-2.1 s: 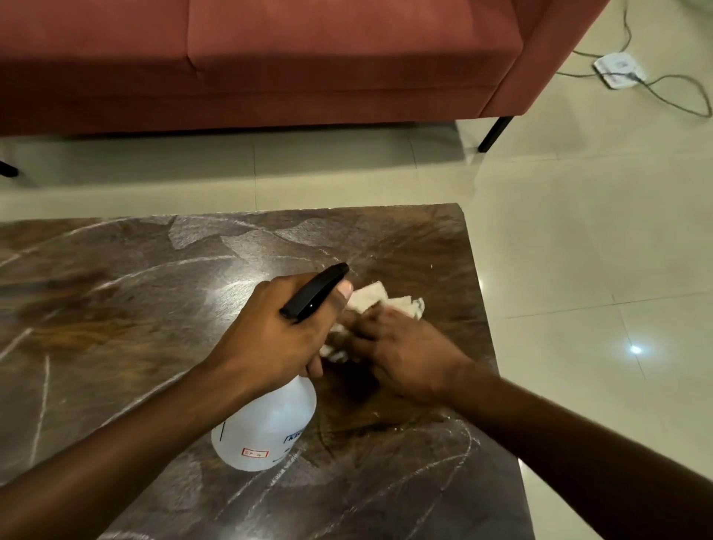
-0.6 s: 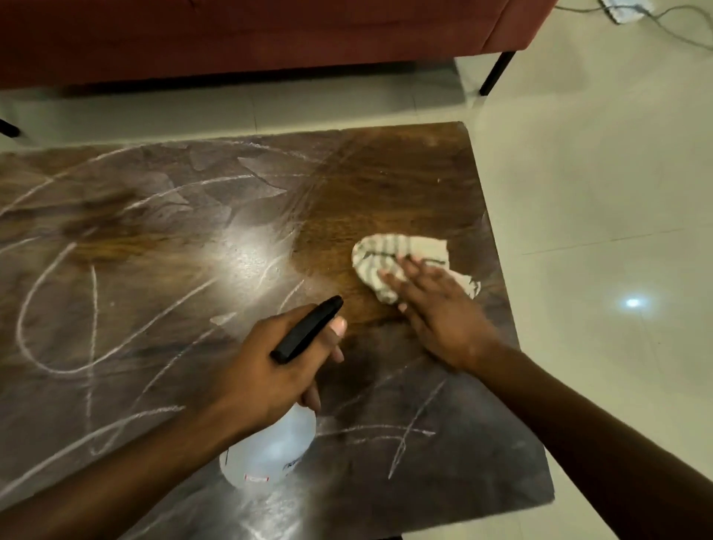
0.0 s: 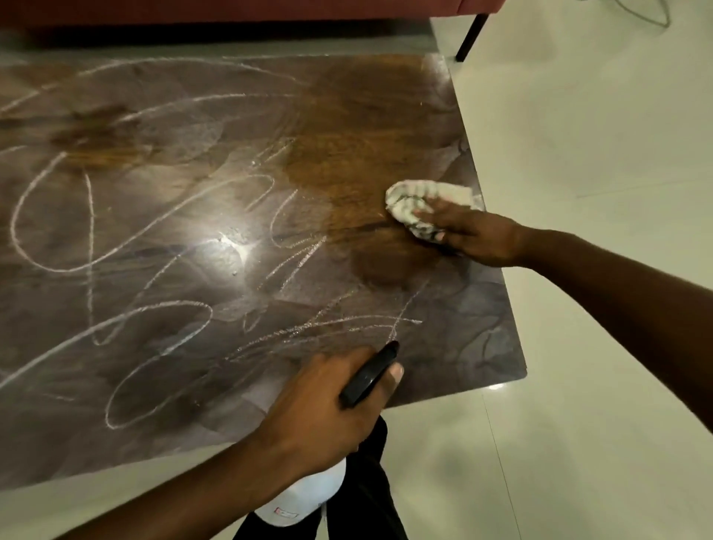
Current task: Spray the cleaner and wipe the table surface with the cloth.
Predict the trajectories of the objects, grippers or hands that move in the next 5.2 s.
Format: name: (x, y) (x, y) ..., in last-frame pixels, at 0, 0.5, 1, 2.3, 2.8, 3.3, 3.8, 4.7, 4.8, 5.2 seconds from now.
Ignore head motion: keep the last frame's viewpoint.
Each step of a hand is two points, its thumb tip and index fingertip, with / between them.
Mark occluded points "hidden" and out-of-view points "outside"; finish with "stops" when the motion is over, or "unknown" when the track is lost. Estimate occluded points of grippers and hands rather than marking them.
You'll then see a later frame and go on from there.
white spray bottle with black trigger: (313, 462) (380, 513) (350, 488) (185, 424) (128, 366) (165, 255) (176, 193) (87, 189) (76, 190) (28, 202)
cream striped cloth: (429, 208) (456, 222) (477, 265) (339, 279) (371, 168) (320, 143) (263, 172) (261, 98) (304, 62) (149, 173)
left hand: (401, 369)/(377, 396) (434, 404)/(418, 432) (416, 391)/(394, 416) (222, 304)/(229, 341) (168, 241)/(184, 273) (198, 156)/(212, 186) (193, 97)/(207, 120) (103, 80)/(121, 129) (94, 84)/(112, 130) (45, 88)/(63, 139)
right hand: (429, 244)/(411, 220) (451, 258)/(441, 220) (482, 308)/(471, 271) (332, 315)/(321, 276) (347, 191)/(355, 167) (324, 170)/(308, 143) (270, 206)/(239, 187) (267, 127)/(250, 104) (288, 88)/(291, 63) (156, 221)/(120, 204)

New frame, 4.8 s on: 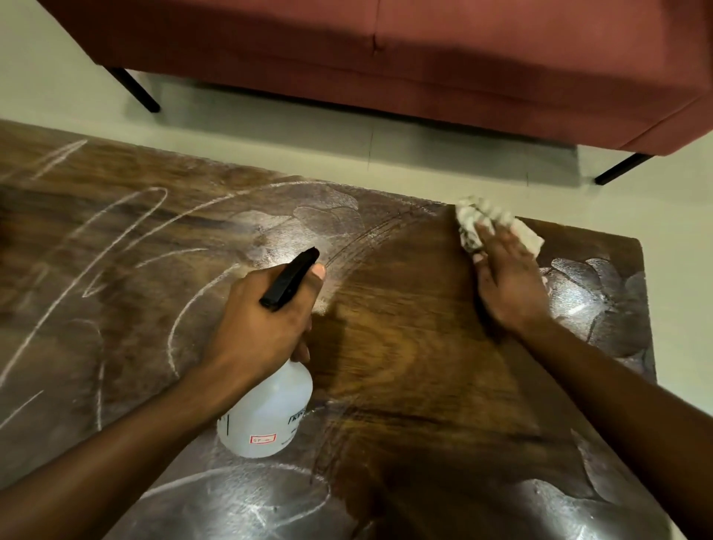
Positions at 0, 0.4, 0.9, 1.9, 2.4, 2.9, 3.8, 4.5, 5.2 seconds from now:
white spray bottle with black trigger: (270, 383) (225, 393) (180, 382) (80, 479) outside outside outside outside outside
cream striped cloth: (496, 234) (312, 316) (356, 223) (259, 297) (286, 391) (490, 439) outside outside (224, 494)
left hand: (318, 268)/(314, 309) (276, 271)/(269, 314) (231, 259)/(233, 301) (172, 346)/(165, 391) (139, 448)/(134, 487) outside outside outside outside
right hand: (471, 256)/(477, 224) (306, 373)/(276, 340) (337, 255)/(340, 215) (265, 339)/(243, 305) (265, 458)/(256, 406) (460, 463)/(482, 421) outside outside (229, 530)/(224, 470)

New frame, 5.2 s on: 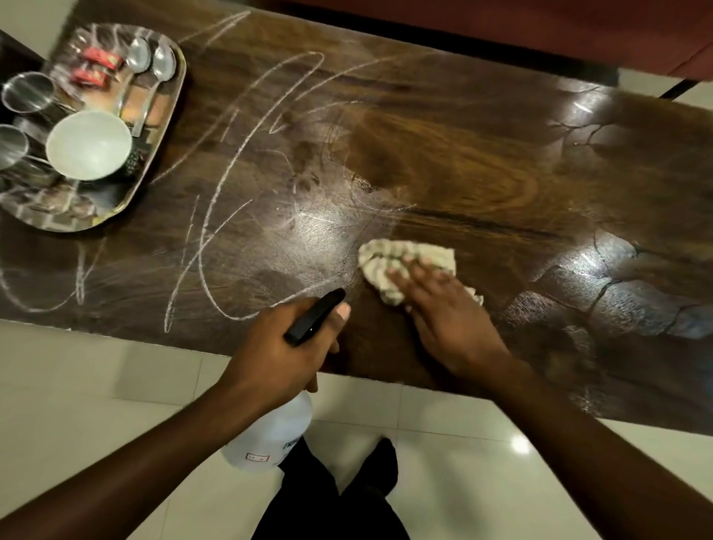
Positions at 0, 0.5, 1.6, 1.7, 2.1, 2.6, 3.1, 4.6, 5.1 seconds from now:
white spray bottle with black trigger: (276, 406) (254, 369) (289, 174) (300, 159) (310, 130) (278, 120) (228, 129) (122, 198) (60, 288)
cream striped cloth: (409, 271) (349, 297) (468, 114) (401, 137) (460, 67) (330, 110) (314, 69) (232, 208) (246, 148)
left hand: (345, 305)/(335, 341) (313, 272)/(313, 296) (324, 81)/(317, 130) (334, 70)/(333, 111) (342, 46)/(335, 91) (307, 34)/(306, 75) (257, 41)/(265, 76) (170, 102)/(188, 147) (125, 185)/(149, 217)
right hand: (417, 294)/(405, 256) (352, 333)/(321, 304) (436, 140)/(442, 114) (390, 170)/(384, 137) (450, 90)/(450, 63) (331, 134)/(307, 116) (310, 101)/(296, 74) (244, 228)/(205, 215) (239, 181)/(231, 152)

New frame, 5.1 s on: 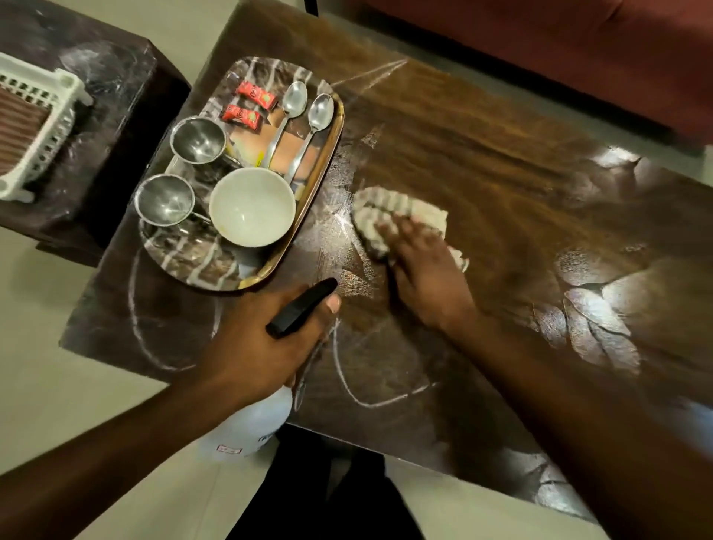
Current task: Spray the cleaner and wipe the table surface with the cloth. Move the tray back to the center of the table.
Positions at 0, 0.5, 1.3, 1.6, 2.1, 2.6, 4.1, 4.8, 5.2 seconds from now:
white spray bottle with black trigger: (254, 401) (257, 449) (249, 523) (226, 514) (201, 499) (127, 397) (99, 348) stops
cream striped cloth: (401, 225) (454, 277) (540, 409) (406, 384) (398, 239) (266, 379) (247, 330) stops
patterned tray with bowl, cups, spoons and candies: (242, 173) (242, 173) (242, 173) (242, 173) (242, 173) (242, 173) (242, 173) (252, 183) (262, 176)
left hand: (331, 296)/(322, 309) (345, 353)/(316, 397) (356, 447)/(343, 449) (309, 424)/(294, 463) (254, 432)/(261, 429) (98, 326)/(131, 316) (173, 293)/(162, 253) (203, 279)/(186, 252) (186, 270)/(177, 249)
right hand: (391, 261)/(379, 222) (453, 317)/(450, 275) (512, 441)/(528, 403) (383, 423)/(390, 376) (378, 271)/(377, 234) (273, 421)/(246, 384) (288, 76)/(304, 70) (310, 72)/(305, 76) (340, 77)/(325, 73)

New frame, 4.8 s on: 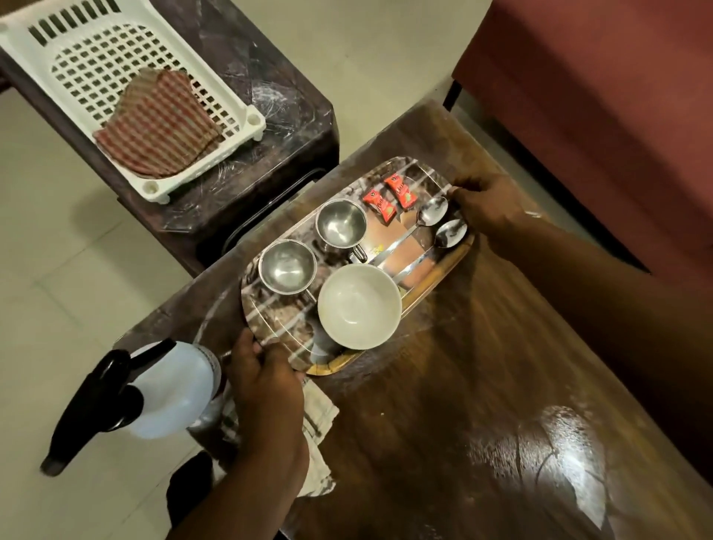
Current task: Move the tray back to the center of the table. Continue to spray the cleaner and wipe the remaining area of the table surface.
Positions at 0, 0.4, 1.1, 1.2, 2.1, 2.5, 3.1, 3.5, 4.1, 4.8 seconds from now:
patterned tray with bowl, cups, spoons and candies: (356, 265) (372, 269) outside hidden outside (678, 530) (590, 483) (572, 471) (566, 464) (593, 484)
right hand: (456, 193)/(448, 192) (483, 213)/(475, 208) unknown

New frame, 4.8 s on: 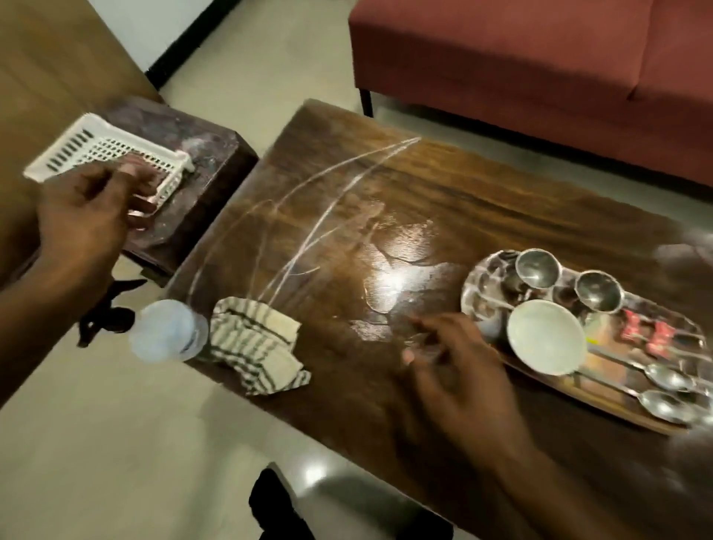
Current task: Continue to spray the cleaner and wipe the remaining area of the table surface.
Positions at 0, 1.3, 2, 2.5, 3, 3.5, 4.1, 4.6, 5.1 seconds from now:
white spray bottle with black trigger: (156, 330) (230, 241) (235, 228) (234, 215) (228, 197) (226, 200) (208, 204) (180, 268) (109, 297)
cream striped cloth: (256, 344) (374, 222) (438, 170) (316, 180) (299, 166) (278, 142) (286, 171) (323, 182) (282, 240)
left hand: (135, 179)/(148, 178) (253, 188)/(259, 188) (286, 173)/(275, 179) (282, 157)/(269, 169) (262, 131)/(257, 150) (258, 135)/(251, 155) (243, 140)/(232, 159) (230, 212)/(225, 215) (163, 232)/(151, 240)
right hand: (410, 351)/(409, 315) (356, 245)/(365, 214) (417, 177)/(435, 161) (313, 198)/(306, 181) (280, 191)/(269, 175) (278, 165)/(270, 157) (287, 190)/(270, 176) (313, 209)/(308, 185) (257, 279)/(257, 249)

